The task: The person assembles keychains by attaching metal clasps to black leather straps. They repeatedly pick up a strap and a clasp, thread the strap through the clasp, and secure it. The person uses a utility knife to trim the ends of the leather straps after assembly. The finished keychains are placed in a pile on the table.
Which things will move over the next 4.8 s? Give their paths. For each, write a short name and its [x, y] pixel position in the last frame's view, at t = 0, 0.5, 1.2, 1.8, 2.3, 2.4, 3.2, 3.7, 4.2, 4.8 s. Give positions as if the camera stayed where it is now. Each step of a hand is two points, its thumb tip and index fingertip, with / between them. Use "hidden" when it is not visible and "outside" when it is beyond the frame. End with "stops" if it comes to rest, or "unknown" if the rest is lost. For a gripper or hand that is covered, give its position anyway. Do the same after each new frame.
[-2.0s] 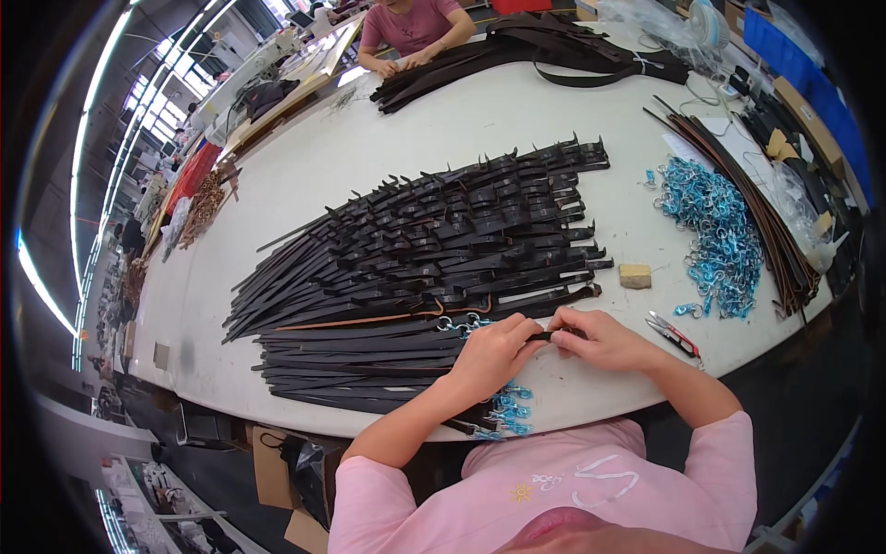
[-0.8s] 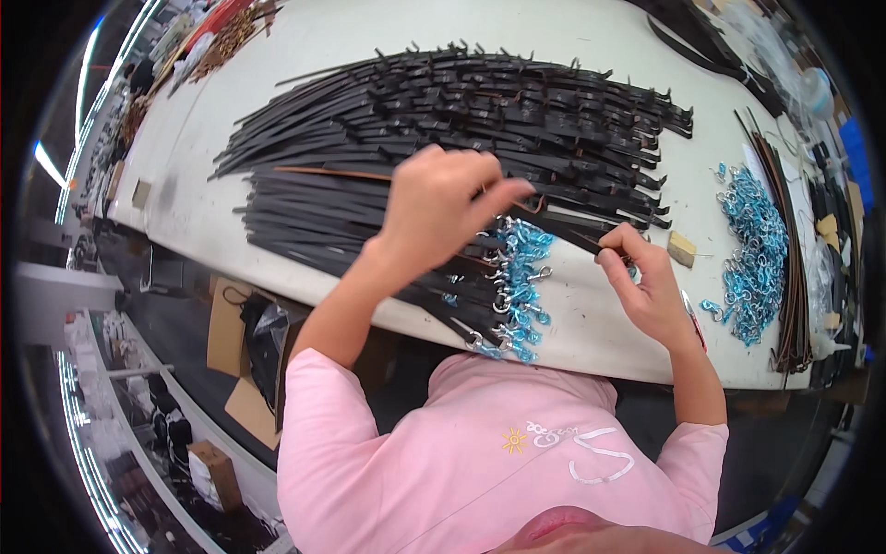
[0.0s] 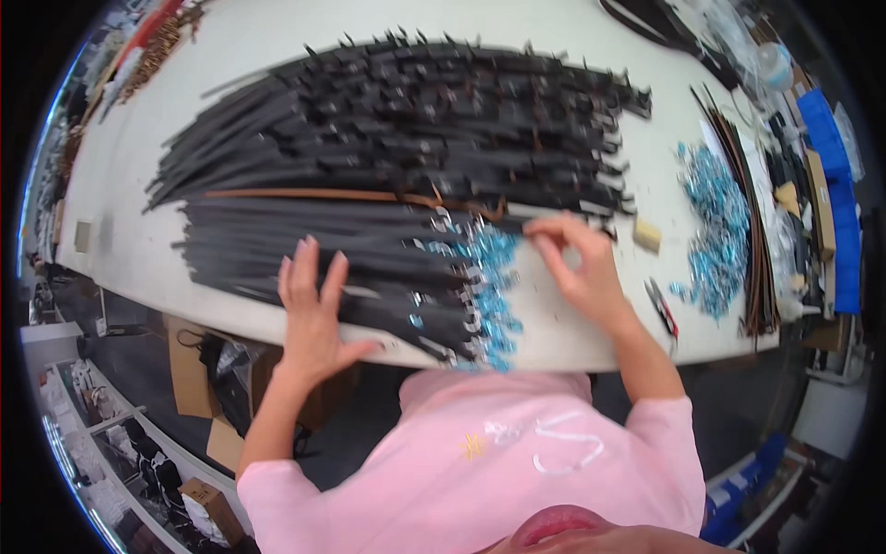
left hand: [381, 333]/[334, 249] [385, 341]/[355, 266] [374, 331]/[333, 254] [430, 161]/[424, 139] [423, 148]/[426, 140] [421, 144]/[424, 138] [380, 122]/[381, 112] [448, 127]/[452, 119] [444, 131]/[466, 118] [520, 208]/[530, 195]
right hand: [543, 244]/[535, 232] [518, 299]/[519, 296] [516, 282]/[522, 281] [616, 95]/[607, 84] [688, 322]/[708, 281] [643, 448]/[688, 442] [688, 265]/[686, 233] [547, 301]/[537, 283] [612, 301]/[611, 285] [613, 251]/[618, 245]

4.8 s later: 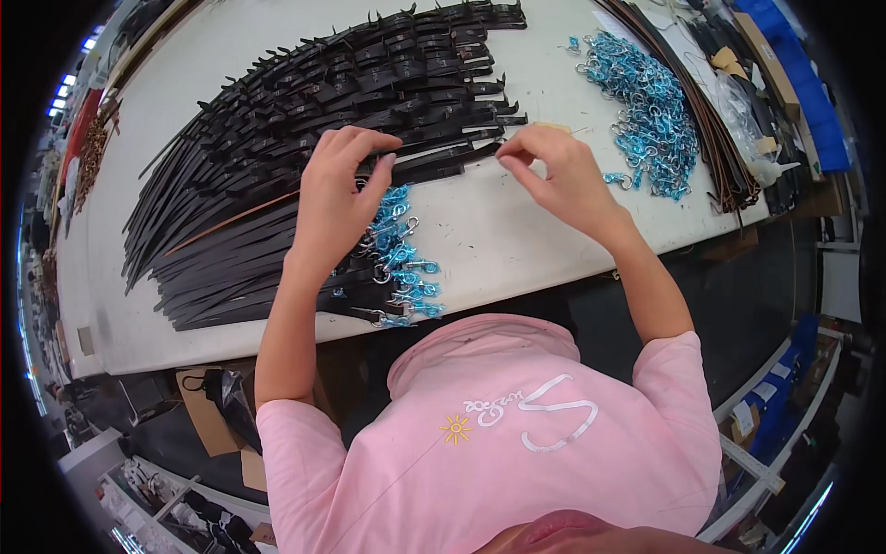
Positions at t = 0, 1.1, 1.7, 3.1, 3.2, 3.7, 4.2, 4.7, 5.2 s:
black leather strap with brown underside: hidden hidden hidden [623, 29] outside outside [308, 152] [291, 201] [302, 199]
blue metal swivel clasp: hidden hidden hidden hidden hidden hidden hidden [586, 40] [437, 148]
left hand: [385, 160]/[391, 144] [413, 155]/[408, 158] [436, 181]/[442, 171] outside outside outside [346, 153]/[349, 134] [381, 173]/[377, 154] [391, 128]/[404, 143]
right hand: [507, 162]/[512, 154] [469, 159]/[469, 152] [493, 146]/[481, 127] [767, 72]/[763, 78] [778, 38]/[773, 45] unknown

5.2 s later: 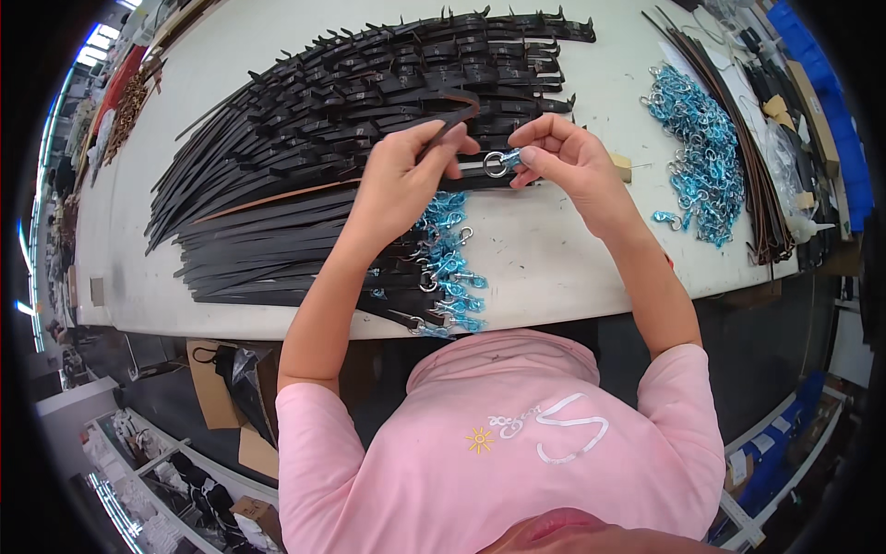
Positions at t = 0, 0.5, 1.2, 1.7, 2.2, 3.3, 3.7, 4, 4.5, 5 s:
black leather strap with brown underside: [353, 191] [359, 207] [360, 208] [308, 204] [348, 198] [353, 213] [350, 209] [351, 201] [360, 206] [359, 212]
blue metal swivel clasp: [504, 162] [491, 180] [488, 182] [531, 158] [506, 174] [503, 192] [512, 207] [531, 210] [541, 215] [529, 201]
left hand: [458, 132]/[467, 150] [468, 168]/[467, 184] [470, 168]/[460, 186] [441, 152]/[431, 123] [467, 188]/[474, 155] [480, 212]/[490, 179] [508, 226]/[509, 188] [497, 218]/[500, 178] [481, 209]/[488, 188] [480, 208]/[485, 187]
right hand: [522, 152]/[511, 141] [510, 170]/[514, 173] [504, 176]/[507, 174] [548, 154]/[536, 154] [517, 172]/[515, 168] [515, 190]/[509, 179] [510, 210]/[500, 214] [511, 198]/[500, 203] stops

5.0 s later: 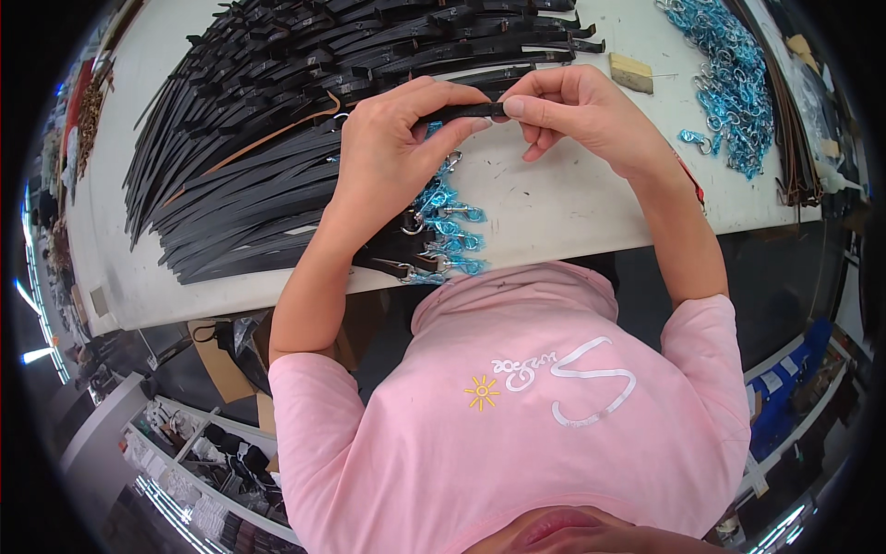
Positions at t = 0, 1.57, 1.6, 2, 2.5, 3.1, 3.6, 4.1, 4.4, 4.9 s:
black leather strap with brown underside: [318, 152] [319, 150] [318, 150] [311, 148] [324, 147] [363, 149] stops
blue metal swivel clasp: [532, 114] [530, 107] [530, 107] [525, 113] [531, 116] [583, 157] [580, 151] stops
left hand: [470, 126]/[473, 100] [481, 125]/[482, 99] [483, 126]/[483, 100] [479, 126]/[477, 104] [482, 133]/[487, 113] [538, 151]/[534, 164] [531, 149]/[531, 159] [524, 152]/[518, 153] [525, 151]/[521, 156] [535, 150]/[524, 154]
right hand: [509, 108]/[501, 119] [494, 110]/[497, 118] [494, 110]/[497, 119] [515, 101]/[495, 113] [517, 121]/[511, 125] [565, 158]/[564, 165] stops

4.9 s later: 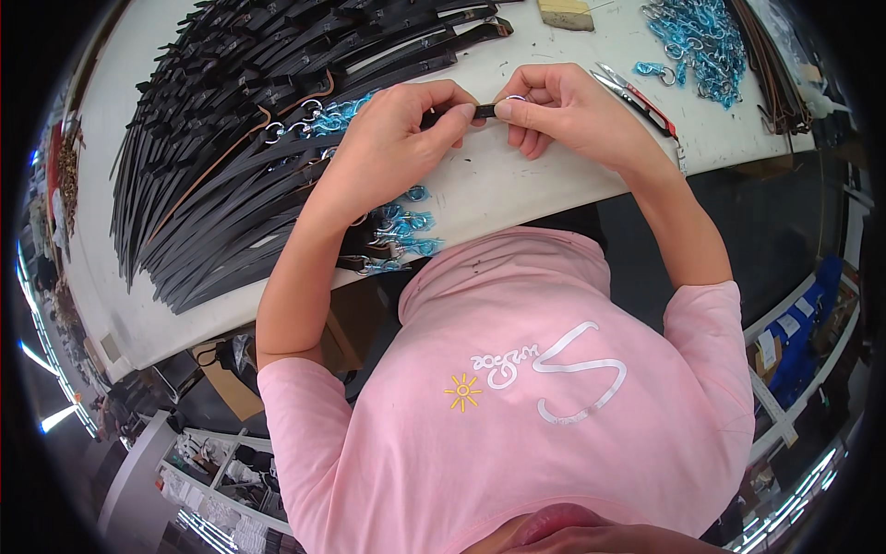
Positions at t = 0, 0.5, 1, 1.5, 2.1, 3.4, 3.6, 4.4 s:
black leather strap with brown underside: [302, 151] [300, 151] [300, 150] [299, 150] [300, 147] [298, 147] [294, 151] [289, 164]
blue metal swivel clasp: [521, 102] [519, 101] [519, 101] [515, 99] [517, 98] [514, 92] [517, 99] [517, 122]
left hand: [470, 113]/[464, 120] [463, 111]/[465, 117] [476, 126]/[465, 116] [476, 97]/[469, 107] [471, 121]/[466, 106] [457, 116]/[456, 92] [460, 125]/[453, 103] [453, 124]/[451, 103]
right hand: [499, 110]/[501, 120] [498, 107]/[501, 117] [499, 107]/[502, 117] [498, 105]/[501, 116] [499, 103]/[500, 116] [498, 95]/[497, 107] [486, 103]/[491, 111] [471, 101]/[488, 116]

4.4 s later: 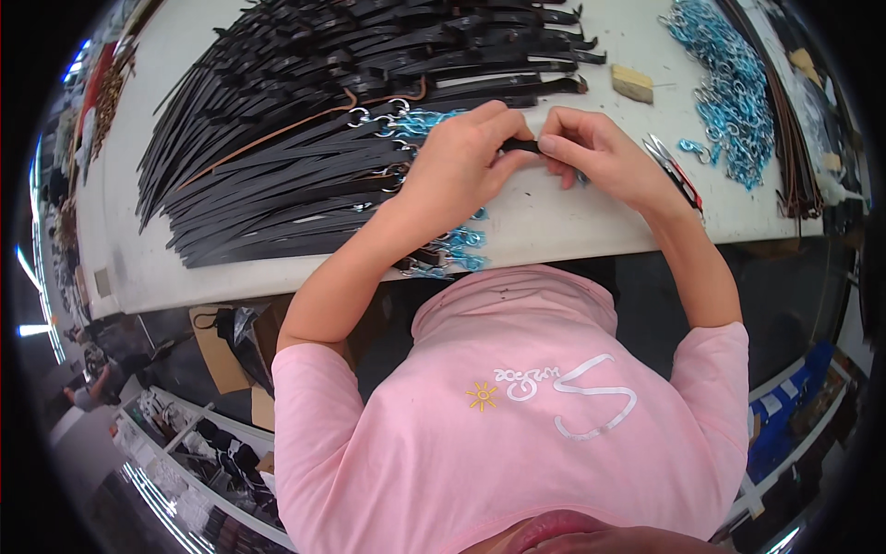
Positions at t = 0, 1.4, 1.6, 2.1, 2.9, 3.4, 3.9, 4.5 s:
black leather strap with brown underside: [360, 152] [372, 148] [371, 149] [370, 148] [377, 150] [371, 147] [356, 162] [313, 75]
blue metal swivel clasp: [573, 169] [577, 134] [577, 136] [577, 136] [592, 140] [592, 140] [588, 137] [580, 128]
left hand: [518, 157]/[521, 138] [518, 148]/[517, 131] [519, 150]/[518, 131] [520, 149]/[517, 131] [511, 147]/[510, 130] [512, 147]/[513, 128] [527, 167]/[532, 145] [290, 77]/[275, 102]
right hand: [539, 141]/[549, 158] [568, 139]/[560, 129] [570, 140]/[563, 130] [571, 139]/[563, 132] [599, 129]/[578, 124] [597, 133]/[575, 128] [553, 159]/[548, 157] [542, 78]/[529, 70]

